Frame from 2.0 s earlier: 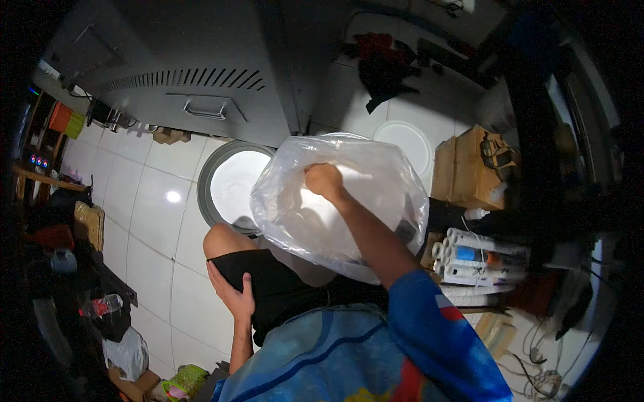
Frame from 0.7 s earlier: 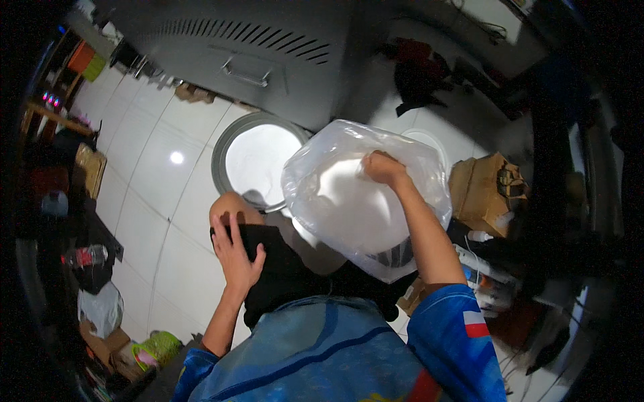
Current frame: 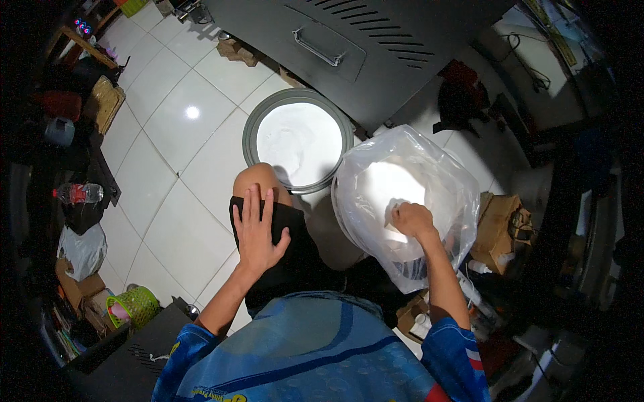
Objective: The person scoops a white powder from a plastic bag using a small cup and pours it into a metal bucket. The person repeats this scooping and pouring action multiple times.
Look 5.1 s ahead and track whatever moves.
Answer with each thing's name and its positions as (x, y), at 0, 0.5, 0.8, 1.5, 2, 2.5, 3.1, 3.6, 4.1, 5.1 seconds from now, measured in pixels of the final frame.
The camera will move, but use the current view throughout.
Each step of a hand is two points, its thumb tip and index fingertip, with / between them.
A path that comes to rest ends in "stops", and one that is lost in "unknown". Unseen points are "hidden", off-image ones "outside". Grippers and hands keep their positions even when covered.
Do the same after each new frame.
small clear scoop cup: (394, 211) (394, 209) (394, 207) (394, 193) (400, 204) (400, 204) (388, 223) (388, 222) (388, 222) (375, 171)
right hand: (395, 212)/(403, 218) (393, 210)/(402, 217) (393, 210)/(401, 216) (396, 189)/(404, 197) (404, 203)/(412, 207) (403, 204)/(411, 208) (388, 217)/(397, 223) (387, 217)/(395, 222) (387, 216)/(395, 223) (371, 172)/(378, 182)

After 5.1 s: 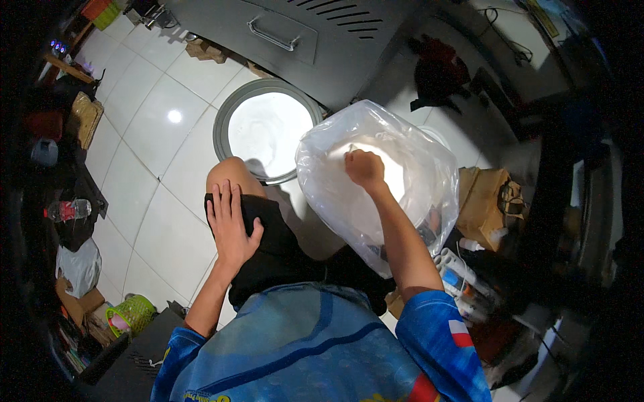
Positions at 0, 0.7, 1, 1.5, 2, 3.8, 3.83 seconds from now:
small clear scoop cup: (350, 153) (370, 167) (369, 177) (352, 197) (328, 171) (319, 152) (320, 152)
right hand: (345, 154)/(355, 164) (372, 157)/(382, 165) (371, 174)/(381, 180) (346, 184)/(358, 193) (328, 167)/(335, 172) (322, 151)/(327, 152) (321, 157)/(326, 157)

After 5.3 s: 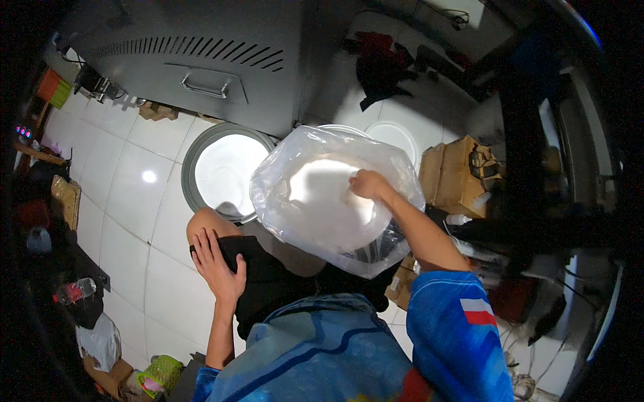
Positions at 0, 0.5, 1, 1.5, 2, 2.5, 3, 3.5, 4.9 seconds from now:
small clear scoop cup: (353, 194) (314, 190) (332, 208) (316, 166) (318, 212) (317, 208) (301, 197) (297, 205) (318, 204)
right hand: (349, 182)/(356, 185) (314, 180)/(322, 191) (339, 210)/(343, 203) (314, 168)/(318, 175) (320, 206)/(327, 208) (320, 204)/(323, 204) (306, 194)/(307, 193) (301, 198)/(305, 197) (318, 192)/(326, 206)

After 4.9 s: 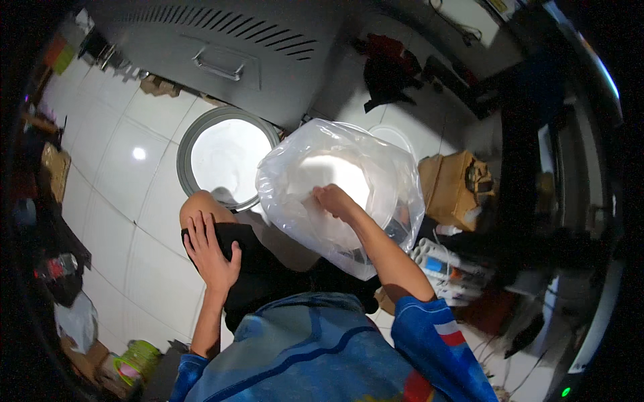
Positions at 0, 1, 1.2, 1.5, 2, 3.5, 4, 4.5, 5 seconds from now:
small clear scoop cup: (315, 200) (345, 176) (339, 204) (322, 178) (317, 204) hidden (309, 205) hidden hidden
left hand: (232, 244)/(208, 214) (229, 247)/(204, 217) (231, 248)/(206, 217) (228, 250)/(207, 218) (230, 245)/(209, 216) (281, 238)/(275, 261) (281, 243)/(274, 264) stops
right hand: (316, 188)/(323, 202) (345, 171)/(355, 180) (339, 199)/(349, 207) (324, 161)/(330, 174) (316, 199)/(323, 203) (321, 177)/(320, 176) (310, 194)/(314, 193) (302, 199)/(303, 197) (299, 195)/(301, 193)

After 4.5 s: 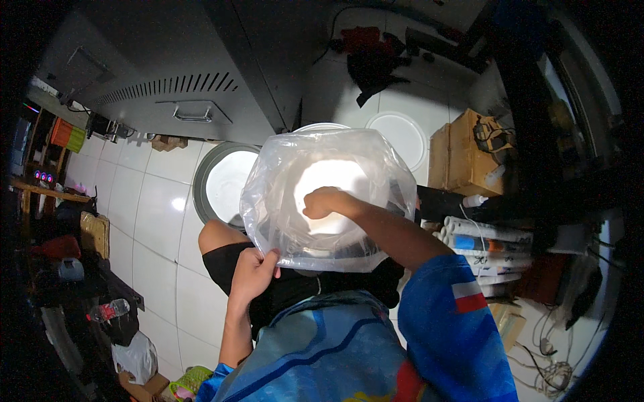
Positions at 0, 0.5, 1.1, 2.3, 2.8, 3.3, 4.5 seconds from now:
small clear scoop cup: hidden hidden hidden (346, 186) (313, 200) (339, 187) (325, 212)
right hand: (307, 207)/(311, 205) (303, 204)/(308, 202) (314, 213)/(317, 210) (350, 183)/(350, 182) (317, 188)/(323, 199) (343, 184)/(346, 181) (334, 210)/(334, 208)

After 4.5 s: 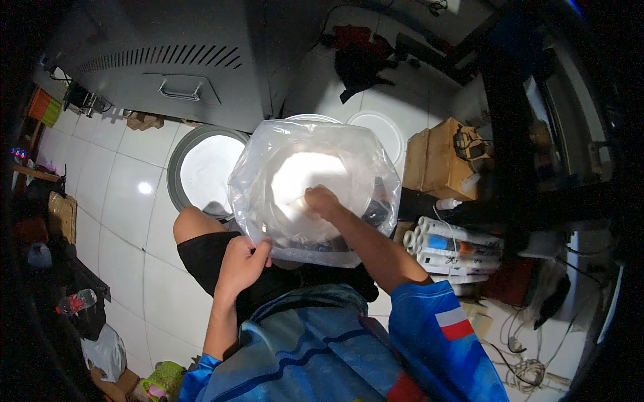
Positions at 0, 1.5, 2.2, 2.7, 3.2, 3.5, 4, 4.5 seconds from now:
small clear scoop cup: (302, 205) hidden hidden hidden hidden (272, 172) (308, 193) (323, 180)
left hand: (268, 239)/(266, 260) (266, 246)/(263, 267) (266, 244)/(263, 268) (266, 244)/(263, 267) (267, 244)/(263, 266) (252, 231)/(251, 253) (257, 235)/(257, 259) (226, 274)/(208, 261)
right hand: (311, 203)/(311, 201) (299, 181)/(301, 180) (293, 165)/(296, 164) (290, 164)/(296, 167) (301, 174)/(303, 173) (272, 163)/(278, 165) (308, 197)/(313, 192) (322, 173)/(329, 173)

